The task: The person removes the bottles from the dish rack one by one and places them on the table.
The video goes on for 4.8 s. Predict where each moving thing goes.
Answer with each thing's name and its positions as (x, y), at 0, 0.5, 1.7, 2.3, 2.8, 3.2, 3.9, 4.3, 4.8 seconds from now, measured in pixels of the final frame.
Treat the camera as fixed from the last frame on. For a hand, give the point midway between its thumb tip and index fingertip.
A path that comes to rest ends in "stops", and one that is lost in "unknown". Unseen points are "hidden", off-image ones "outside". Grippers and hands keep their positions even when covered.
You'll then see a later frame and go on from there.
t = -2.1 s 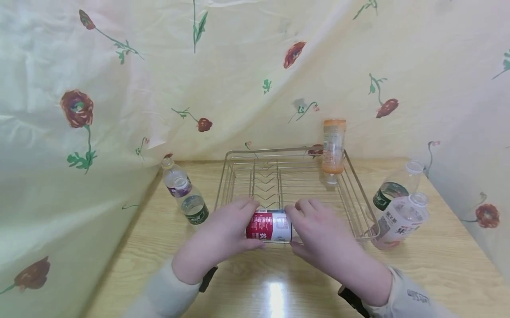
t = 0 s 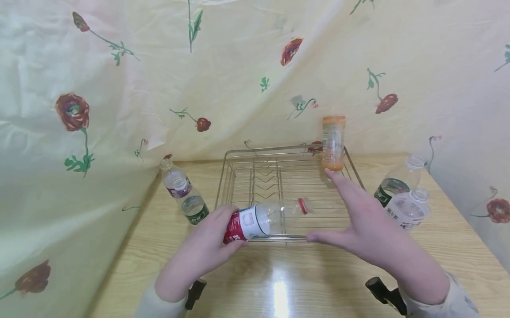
clear plastic bottle with red and white label: (257, 221) (244, 216) (220, 214) (204, 216) (200, 215) (196, 217) (193, 219) stops
left hand: (252, 229) (243, 223) (223, 225) (212, 225) (210, 224) (207, 227) stops
right hand: (324, 202) (340, 202) (363, 206) (368, 210) (368, 213) stops

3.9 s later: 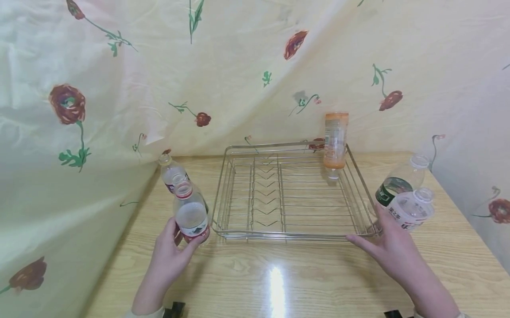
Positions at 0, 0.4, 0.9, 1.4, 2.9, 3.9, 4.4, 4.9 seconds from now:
left hand: (206, 228) (206, 228) (206, 228) (208, 229) (205, 233) (186, 222) (182, 217) (181, 211)

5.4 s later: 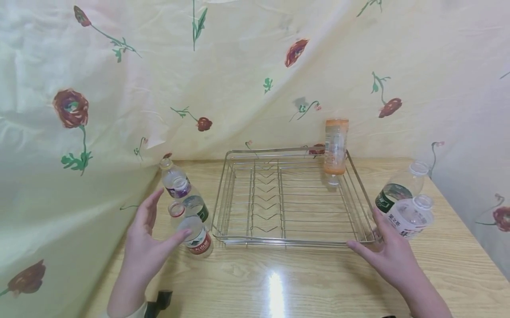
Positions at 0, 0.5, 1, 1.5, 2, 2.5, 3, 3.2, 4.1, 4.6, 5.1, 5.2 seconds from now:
left hand: (184, 209) (186, 204) (195, 200) (215, 203) (228, 203) (245, 203) (259, 200) (265, 200) (286, 188) (295, 181) (304, 174) (306, 172)

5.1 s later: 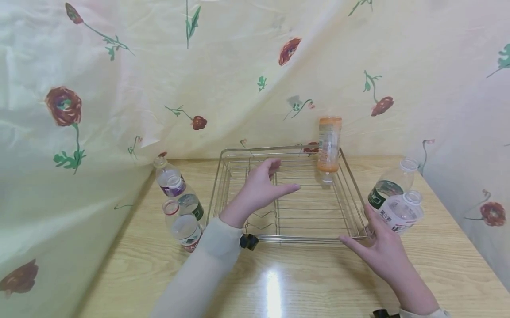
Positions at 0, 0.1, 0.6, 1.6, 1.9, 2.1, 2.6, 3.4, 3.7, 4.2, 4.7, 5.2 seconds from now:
left hand: (298, 171) (299, 170) (306, 165) (322, 159) (324, 158) (325, 159) (326, 160) (330, 158) (331, 159) (336, 157) stops

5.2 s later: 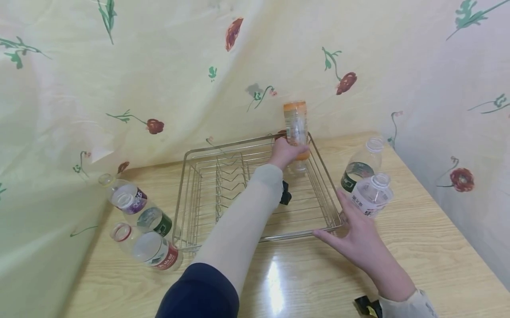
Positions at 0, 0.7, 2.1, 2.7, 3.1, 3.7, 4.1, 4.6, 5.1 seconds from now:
clear plastic bottle with orange label: (297, 134) (297, 135) (280, 127) (277, 133) (265, 142) (258, 150) (250, 160) (246, 169) (248, 178)
left hand: (309, 144) (309, 146) (291, 146) (284, 153) (272, 161) (260, 173) (253, 180) (248, 188) (246, 199)

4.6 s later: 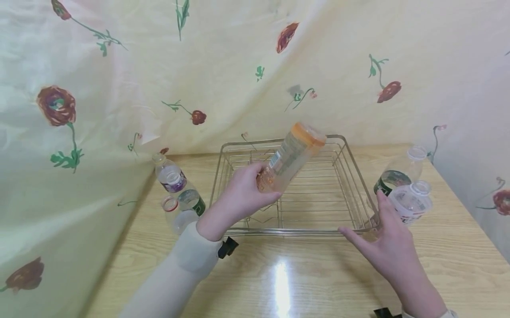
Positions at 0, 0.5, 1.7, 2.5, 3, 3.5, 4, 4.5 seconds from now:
clear plastic bottle with orange label: (286, 163) (287, 172) (290, 194) (295, 205) (295, 210) (296, 214) (300, 209) (312, 201)
left hand: (286, 182) (283, 192) (277, 205) (284, 214) (287, 215) (289, 214) (277, 205) (261, 208)
right hand: (368, 212) (362, 209) (340, 202) (320, 207) (319, 208) (322, 212) (331, 210) (341, 206)

